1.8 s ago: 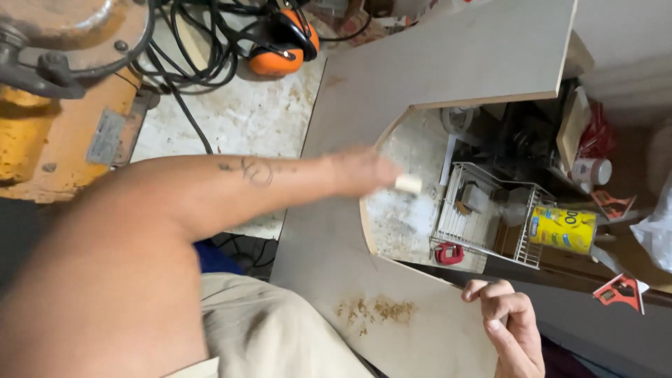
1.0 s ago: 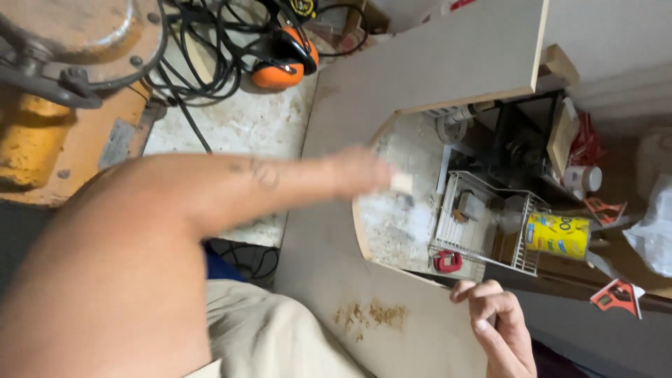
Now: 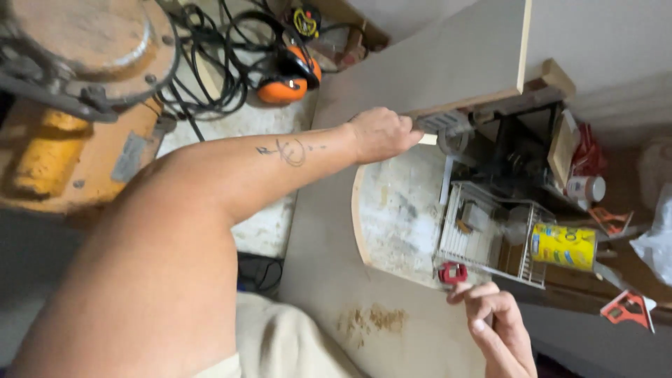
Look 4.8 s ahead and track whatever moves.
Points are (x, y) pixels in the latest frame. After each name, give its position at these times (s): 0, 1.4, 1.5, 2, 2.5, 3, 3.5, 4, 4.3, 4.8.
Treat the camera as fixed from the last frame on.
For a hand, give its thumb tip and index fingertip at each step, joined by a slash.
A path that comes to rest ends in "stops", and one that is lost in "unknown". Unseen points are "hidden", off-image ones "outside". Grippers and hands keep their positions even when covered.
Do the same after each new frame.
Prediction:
board with arched cutout: (334, 194) (333, 178) (329, 193) (338, 167) (335, 187) (339, 156) (336, 171) (340, 168) (344, 167) (354, 172)
wooden sanding block with sandpaper: (417, 138) (388, 207) (396, 141) (386, 194) (399, 240) (385, 187) (399, 239) (419, 241) (452, 249) (447, 245)
left hand: (397, 133)/(407, 134) (368, 203)/(376, 199) (379, 150)/(387, 149) (373, 194)/(380, 188) (380, 242)/(385, 232) (366, 189)/(371, 187) (373, 236)/(382, 233) (406, 249)/(404, 231) (436, 255)/(427, 233) (433, 257)/(420, 240)
right hand: (479, 319)/(475, 318) (469, 323)/(466, 321) (467, 324)/(463, 322) (470, 321)/(467, 319) (471, 321)/(469, 319) (477, 323)/(476, 320) (483, 321)/(488, 305) (483, 307)/(490, 276) (482, 307)/(497, 261) (516, 306)/(548, 259)

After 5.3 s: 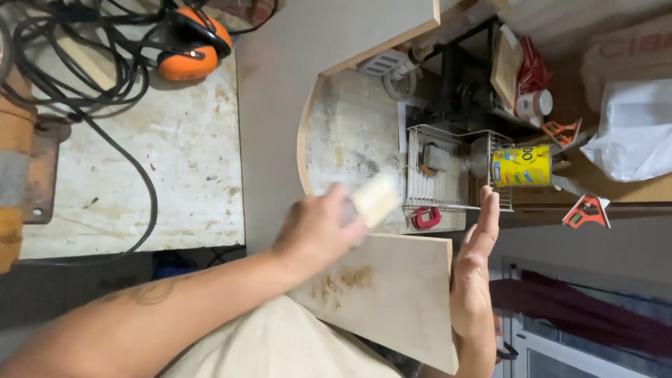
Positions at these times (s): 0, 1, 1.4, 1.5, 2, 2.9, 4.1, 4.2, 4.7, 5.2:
board with arched cutout: (277, 158) (256, 165) (246, 168) (248, 159) (251, 167) (256, 158) (269, 200) (262, 162) (274, 193) (275, 167)
wooden sanding block with sandpaper: (362, 207) (395, 216) (436, 226) (377, 215) (323, 211) (307, 182) (329, 153) (337, 192) (317, 159) (189, 137)
left hand: (374, 227)/(358, 213) (373, 212)/(366, 218) (429, 219)/(414, 209) (369, 216)/(362, 209) (331, 221)/(321, 206) (309, 193)/(296, 176) (315, 151)/(320, 150) (322, 199)/(321, 185) (306, 169)/(309, 156) (191, 152)/(181, 158)
right hand: (476, 263)/(496, 200) (441, 270)/(482, 200) (427, 271)/(471, 203) (433, 265)/(477, 205) (431, 258)/(468, 198) (432, 261)/(415, 220) (428, 263)/(414, 258) (428, 262)/(414, 258) (436, 257)/(425, 252) (508, 221)/(495, 248)

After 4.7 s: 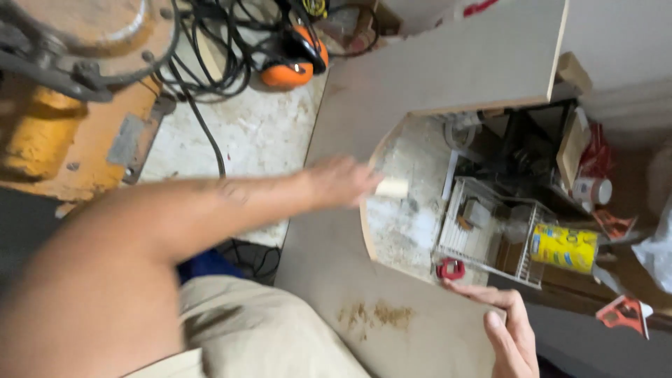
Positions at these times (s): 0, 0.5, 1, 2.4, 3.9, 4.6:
board with arched cutout: (340, 210) (348, 186) (358, 213) (374, 183) (386, 171) (377, 165)
wooden sanding block with sandpaper: (378, 186) (283, 140) (277, 196) (229, 251) (201, 248) (224, 236)
left hand: (364, 192)/(371, 182) (284, 155)/(268, 157) (276, 203)/(262, 200) (217, 263)/(211, 249) (185, 245)/(184, 239) (215, 231)/(205, 231)
right hand: (489, 317)/(474, 307) (572, 304)/(548, 325) (559, 307)/(527, 339) (508, 284)/(535, 309) (492, 282)/(556, 294) (491, 281)/(538, 300)

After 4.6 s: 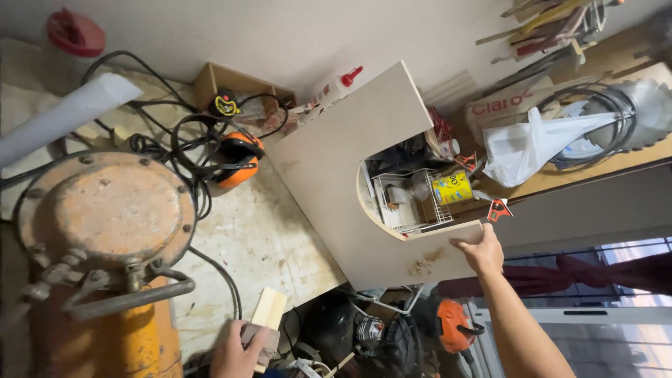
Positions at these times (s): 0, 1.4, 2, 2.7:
board with arched cutout: (341, 205) (376, 216) (392, 230) (447, 287)
wooden sanding block with sandpaper: (264, 325) (210, 261) stops
left hand: (264, 325)/(249, 332) (312, 123)/(296, 105) (330, 173)/(332, 170) (374, 237)/(356, 246)
right hand: (451, 239)/(476, 235) (478, 289)/(449, 280) (411, 326)/(396, 320) outside/(476, 368)

